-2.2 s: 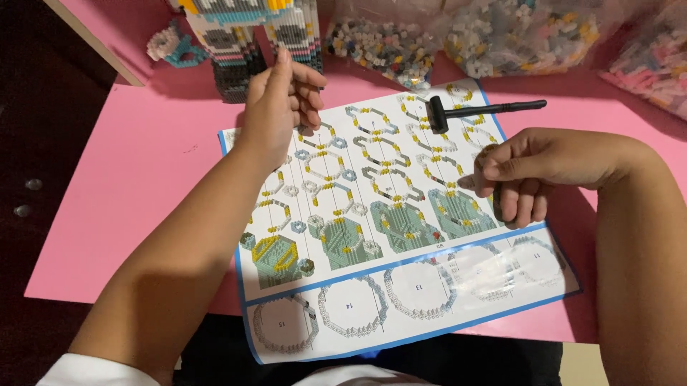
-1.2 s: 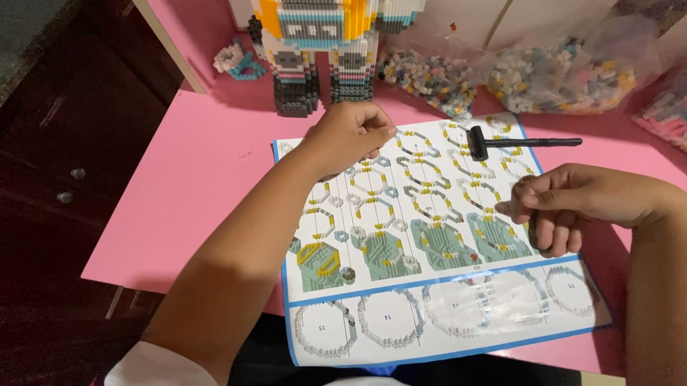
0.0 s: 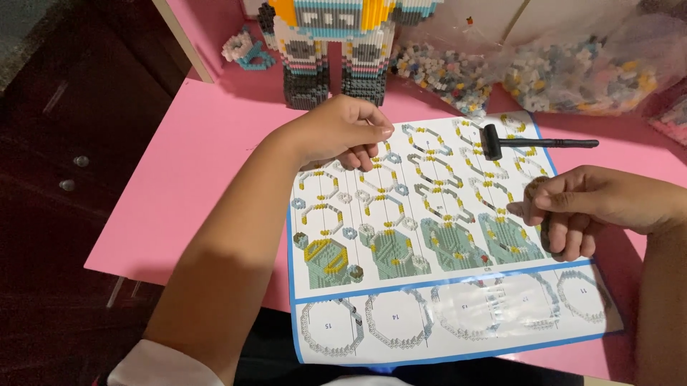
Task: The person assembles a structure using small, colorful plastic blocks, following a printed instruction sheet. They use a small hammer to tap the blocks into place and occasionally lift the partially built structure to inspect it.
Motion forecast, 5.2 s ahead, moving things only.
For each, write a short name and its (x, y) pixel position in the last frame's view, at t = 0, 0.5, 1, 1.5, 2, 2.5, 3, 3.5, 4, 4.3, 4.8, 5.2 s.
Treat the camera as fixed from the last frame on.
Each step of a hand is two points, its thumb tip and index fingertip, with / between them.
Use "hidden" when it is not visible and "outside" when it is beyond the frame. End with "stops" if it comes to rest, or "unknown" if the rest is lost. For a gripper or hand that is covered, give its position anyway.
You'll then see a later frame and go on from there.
left hand: (389, 132)/(391, 139) (392, 133)/(394, 139) (378, 118)/(374, 130) (382, 118)/(374, 133) (382, 120)/(378, 133) (379, 119)/(378, 131) (380, 121)/(379, 131) (380, 121)/(380, 131) (380, 121)/(379, 131) (379, 114)/(377, 128) (369, 98)/(372, 121) (363, 76)/(375, 117)

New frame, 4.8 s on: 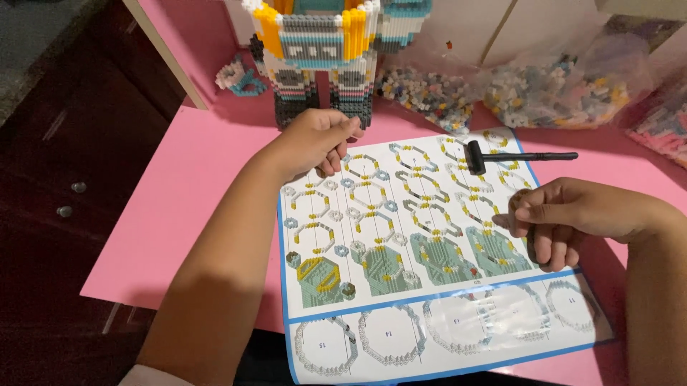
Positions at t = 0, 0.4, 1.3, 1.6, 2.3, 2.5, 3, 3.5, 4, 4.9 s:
left hand: (356, 121)/(360, 142) (348, 102)/(362, 138) (340, 90)/(362, 129) (344, 92)/(362, 131) (341, 92)/(360, 130) (341, 92)/(360, 130) (343, 95)/(364, 135) (338, 90)/(365, 136) (331, 84)/(365, 133) (333, 84)/(364, 135)
right hand: (513, 215)/(531, 235) (507, 219)/(533, 236) (445, 207)/(432, 211) (457, 251)/(467, 248) (453, 260)/(468, 264) (461, 241)/(470, 251) (472, 217)/(504, 225) (468, 216)/(506, 224) (474, 155)/(472, 151) (411, 4)/outside

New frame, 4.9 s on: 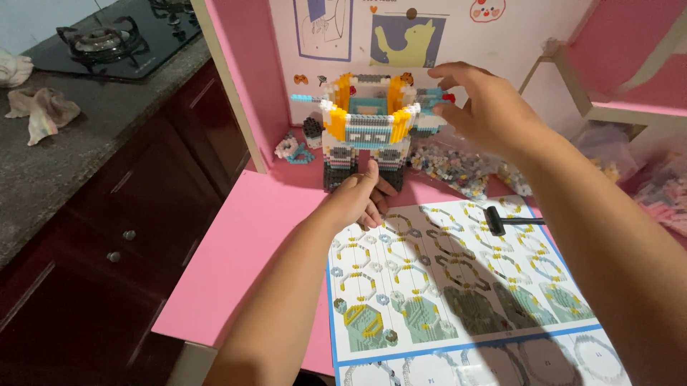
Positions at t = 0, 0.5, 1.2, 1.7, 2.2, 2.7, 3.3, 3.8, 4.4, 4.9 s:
ring-shaped block layer: (370, 96) (380, 69) (452, 260) (433, 272) (430, 272) (431, 271) (430, 272) (428, 272) (439, 265) (452, 217)
left hand: (376, 160)/(396, 199) (375, 160)/(396, 199) (394, 186)/(388, 201) (394, 190)/(389, 203) (394, 193)/(392, 202) (395, 193)/(392, 202) (395, 193)/(390, 204) (396, 197)/(393, 204) (364, 152)/(303, 107) (360, 149)/(323, 110)
right hand: (439, 108)/(431, 74) (451, 76)/(453, 75) (523, 250)/(514, 241) (497, 275)/(491, 266) (498, 273)/(481, 237) (507, 281)/(482, 243) (505, 275)/(485, 245) (500, 273)/(487, 245) (517, 264)/(509, 251) (524, 225)/(532, 222)

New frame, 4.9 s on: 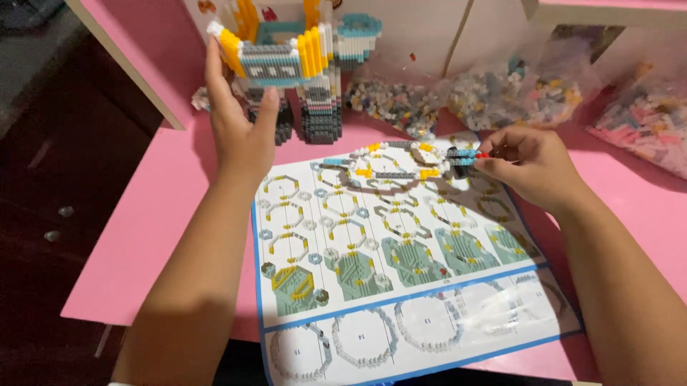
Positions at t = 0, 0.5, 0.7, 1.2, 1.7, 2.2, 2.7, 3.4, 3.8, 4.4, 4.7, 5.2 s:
partly built block robot figure: (281, 66) (281, 75) (280, 77) (277, 65) (276, 65) (283, 67) (297, 62) (308, 90) (278, 90) (278, 86) (276, 88) (285, 76)
ring-shaped block layer: (398, 161) (393, 166) (391, 168) (374, 218) (378, 216) (385, 207) (382, 206) stops
left hand: (269, 86)/(211, 37) (258, 83)/(211, 41) (259, 85)/(212, 43) (251, 83)/(209, 39) (224, 86)/(213, 41) (240, 82)/(219, 43) (338, 98)/(309, 11) (279, 110)/(272, 76) (231, 106)/(238, 62) (329, 150)/(224, 91) (312, 129)/(278, 114) (274, 124)/(268, 109)
right hand: (476, 163)/(485, 158) (471, 171)/(475, 162) (469, 176)/(473, 166) (451, 217)/(442, 194) (450, 212)/(442, 191) (456, 201)/(454, 181) (454, 200)/(449, 182) (455, 202)/(450, 186) (455, 201)/(452, 187) (459, 198)/(454, 183) stops

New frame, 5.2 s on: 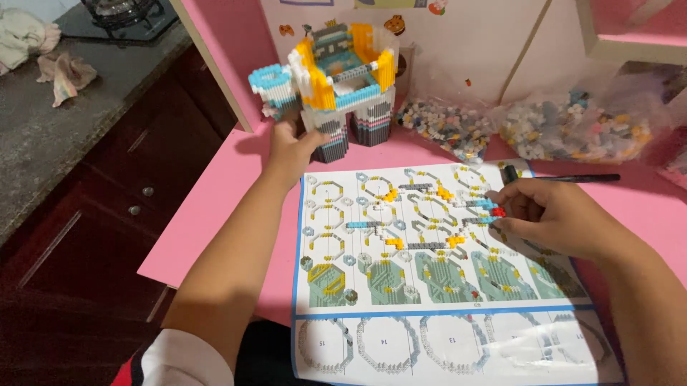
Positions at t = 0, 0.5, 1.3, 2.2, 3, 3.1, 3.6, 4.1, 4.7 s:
partly built block robot figure: (343, 91) (346, 85) (344, 99) (345, 105) stops
left hand: (328, 133)/(325, 119) (322, 125)/(304, 110) (324, 126)/(313, 106) (327, 128)/(311, 109) (327, 128)/(315, 102) stops

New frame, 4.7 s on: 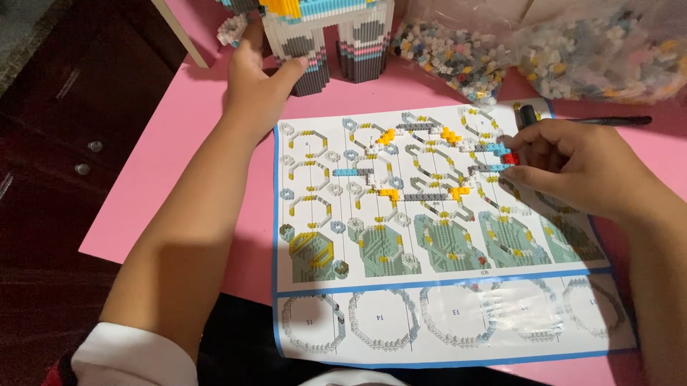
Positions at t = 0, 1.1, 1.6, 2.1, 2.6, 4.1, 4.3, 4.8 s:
partly built block robot figure: (325, 28) (324, 27) outside (326, 3) (326, 9) (326, 8) (321, 6) outside
ring-shaped block layer: (421, 163) (419, 180) stops
left hand: (302, 60)/(282, 21) (302, 61)/(284, 25) (307, 54)/(264, 26) (305, 56)/(285, 44) (326, 69)/(299, 60) (321, 81)/(313, 67) (312, 67)/(310, 63) (273, 38)/(274, 41)
right hand: (509, 176)/(509, 150) (503, 200)/(512, 176) (499, 199)/(508, 177) stops

